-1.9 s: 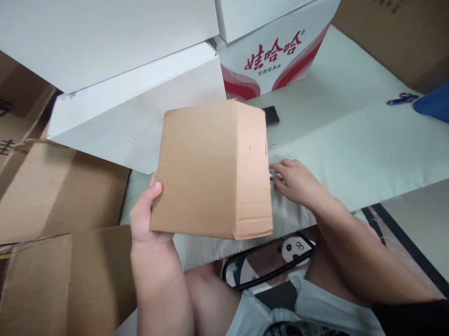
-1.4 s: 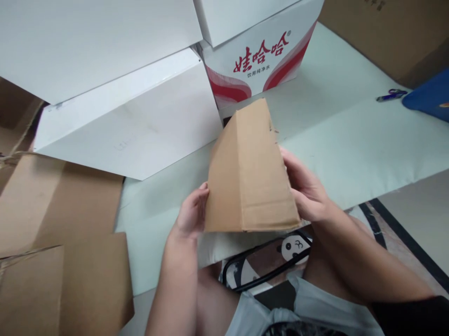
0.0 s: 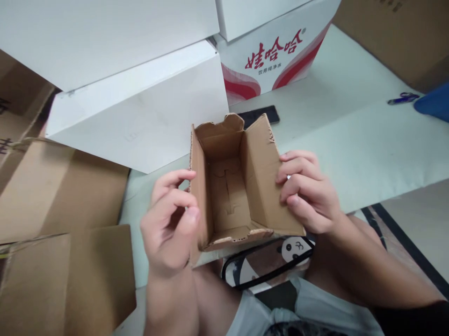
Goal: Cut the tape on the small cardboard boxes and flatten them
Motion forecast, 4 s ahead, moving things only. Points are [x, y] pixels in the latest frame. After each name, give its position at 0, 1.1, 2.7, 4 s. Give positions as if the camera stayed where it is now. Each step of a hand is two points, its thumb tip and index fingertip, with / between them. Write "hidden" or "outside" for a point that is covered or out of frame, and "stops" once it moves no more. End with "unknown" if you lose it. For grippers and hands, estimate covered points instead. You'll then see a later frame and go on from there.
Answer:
small brown cardboard box with clear tape: [237, 185] [217, 189] [179, 169] [211, 170]
left hand: [191, 204]/[195, 220] [170, 202]/[176, 224] [100, 207]/[107, 224] [120, 224]/[156, 220]
right hand: [283, 194]/[283, 207] [262, 185]/[253, 174] [276, 171]/[257, 173] [271, 162]/[268, 161]

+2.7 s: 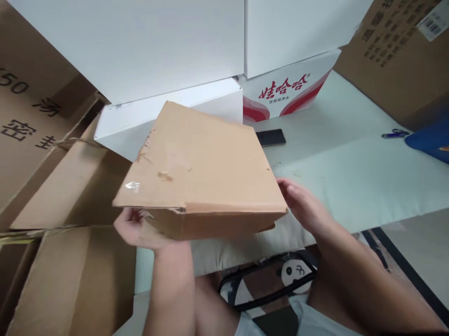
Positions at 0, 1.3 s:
small brown cardboard box with clear tape: [202, 175] [230, 178]
left hand: [134, 201]/[134, 218] [158, 215]/[181, 217]
right hand: [285, 185]/[267, 186] [280, 177]/[277, 176]

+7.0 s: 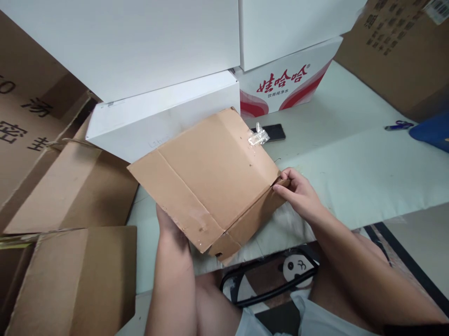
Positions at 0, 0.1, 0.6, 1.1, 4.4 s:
left hand: [167, 181]/[184, 186] [168, 181]/[184, 187] [163, 175]/[184, 178] [163, 176]/[184, 184] [176, 179]/[187, 184]

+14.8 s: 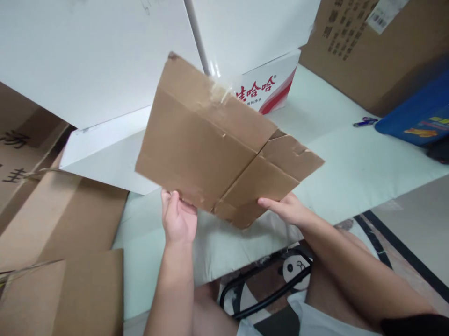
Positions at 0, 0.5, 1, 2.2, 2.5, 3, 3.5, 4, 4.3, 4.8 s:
small brown cardboard box with clear tape: [221, 149] [384, 69] [310, 90] stops
small brown cardboard box: [63, 297] [63, 297] [63, 297] [103, 291] [197, 218] [197, 239] [217, 222] [210, 206] [212, 208] [211, 211]
left hand: [178, 189]/[173, 184] [182, 194]/[183, 215] [141, 203]/[148, 231] unknown
right hand: [256, 202]/[250, 193] [340, 117]/[353, 111] [278, 111]/[278, 120] [144, 264]/[160, 251] [218, 198]/[224, 185] [241, 223]/[237, 215] [271, 189]/[262, 194] [259, 219]/[244, 187] [261, 221]/[233, 207] [264, 253]/[255, 240]

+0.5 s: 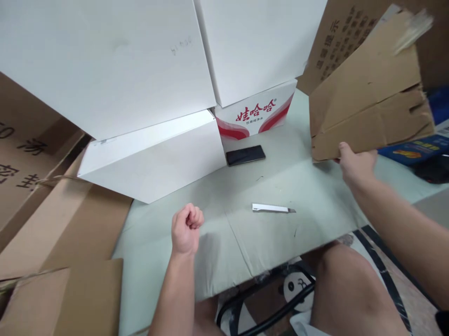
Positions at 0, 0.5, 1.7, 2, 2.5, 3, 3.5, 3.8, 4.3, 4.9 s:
small brown cardboard box with clear tape: [372, 98] [308, 111] stops
small brown cardboard box: [63, 301] [63, 301] [108, 301] [202, 229] [209, 247] [225, 232] [218, 216] [220, 218] [218, 221] [222, 218]
left hand: [192, 203]/[190, 225] [155, 211]/[157, 239] unknown
right hand: [336, 137]/[348, 132] [280, 130]/[280, 137] [154, 271]/[169, 259] [226, 209]/[231, 197] [248, 233]/[246, 225] [276, 202]/[267, 206] [265, 229]/[250, 199] [267, 231]/[239, 218] [270, 263]/[260, 251] [254, 209]/[250, 191]

